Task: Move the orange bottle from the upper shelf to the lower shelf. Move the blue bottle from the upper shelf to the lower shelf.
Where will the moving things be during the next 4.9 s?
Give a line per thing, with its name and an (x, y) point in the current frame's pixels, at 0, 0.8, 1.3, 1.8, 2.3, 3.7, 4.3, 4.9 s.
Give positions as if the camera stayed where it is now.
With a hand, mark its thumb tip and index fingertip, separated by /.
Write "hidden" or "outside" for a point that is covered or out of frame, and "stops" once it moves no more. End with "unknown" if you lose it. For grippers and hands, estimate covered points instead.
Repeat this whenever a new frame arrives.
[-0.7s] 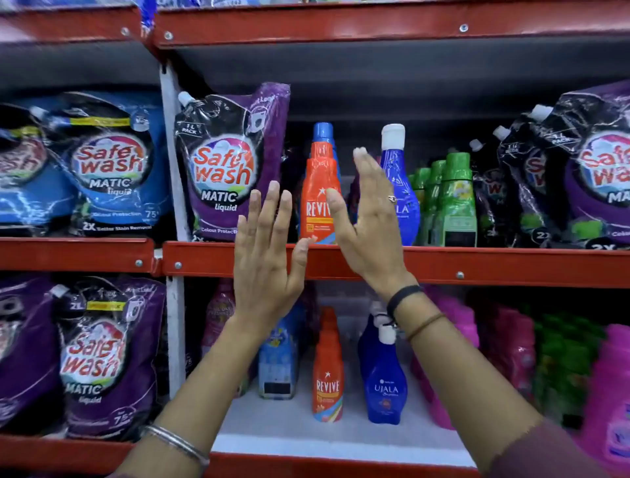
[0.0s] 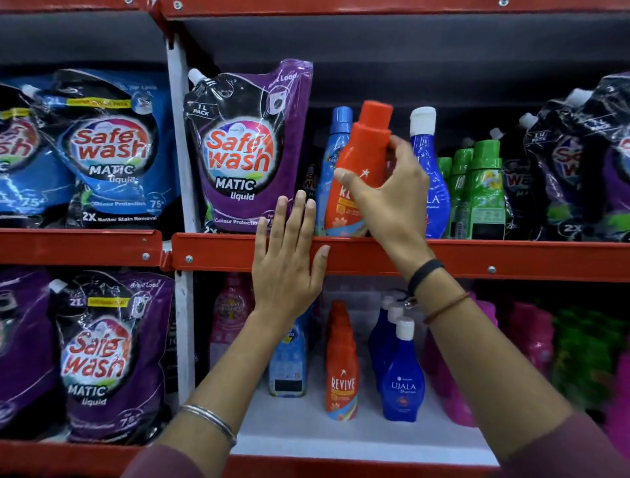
orange Revive bottle: (359, 172) (378, 347) (350, 394) (345, 401) stops
blue Ujala bottle with white cap: (428, 177) (428, 177) (428, 177) (428, 177) (428, 177) (456, 332) (417, 396) (419, 400)
left hand: (323, 241)/(306, 200) (329, 253)/(320, 214) (328, 253)/(320, 216) (329, 253)/(319, 216) (365, 258)/(351, 216) (386, 255)/(370, 215) (385, 253)/(371, 216) (390, 255)/(371, 216)
right hand: (335, 167)/(376, 136) (362, 347)/(384, 305) (337, 397)/(361, 359) (328, 406)/(354, 365) (458, 261)/(471, 245) (457, 342)/(465, 314) (419, 404)/(423, 379) (469, 389)/(472, 365)

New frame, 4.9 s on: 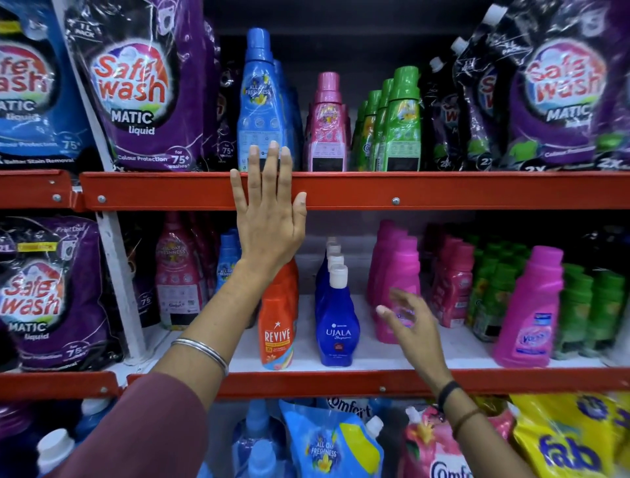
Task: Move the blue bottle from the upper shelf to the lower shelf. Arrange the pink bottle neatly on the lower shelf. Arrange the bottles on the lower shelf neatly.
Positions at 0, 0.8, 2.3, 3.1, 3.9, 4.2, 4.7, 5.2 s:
pink Vanish bottle: (532, 309) (527, 303) (406, 306) stops
left hand: (299, 189)/(279, 149) (345, 179)/(323, 135) (365, 223)/(352, 180) (423, 322)/(393, 298) (384, 333)/(380, 307) (322, 323)/(318, 301) (316, 316)/(325, 301) (238, 328)/(249, 303)
right hand: (379, 309)/(386, 291) (503, 315)/(560, 300) (407, 292)/(434, 297) (463, 310)/(432, 308) (460, 333)/(447, 315) (381, 322)/(363, 309) (376, 320)/(352, 315) (301, 337)/(300, 314)

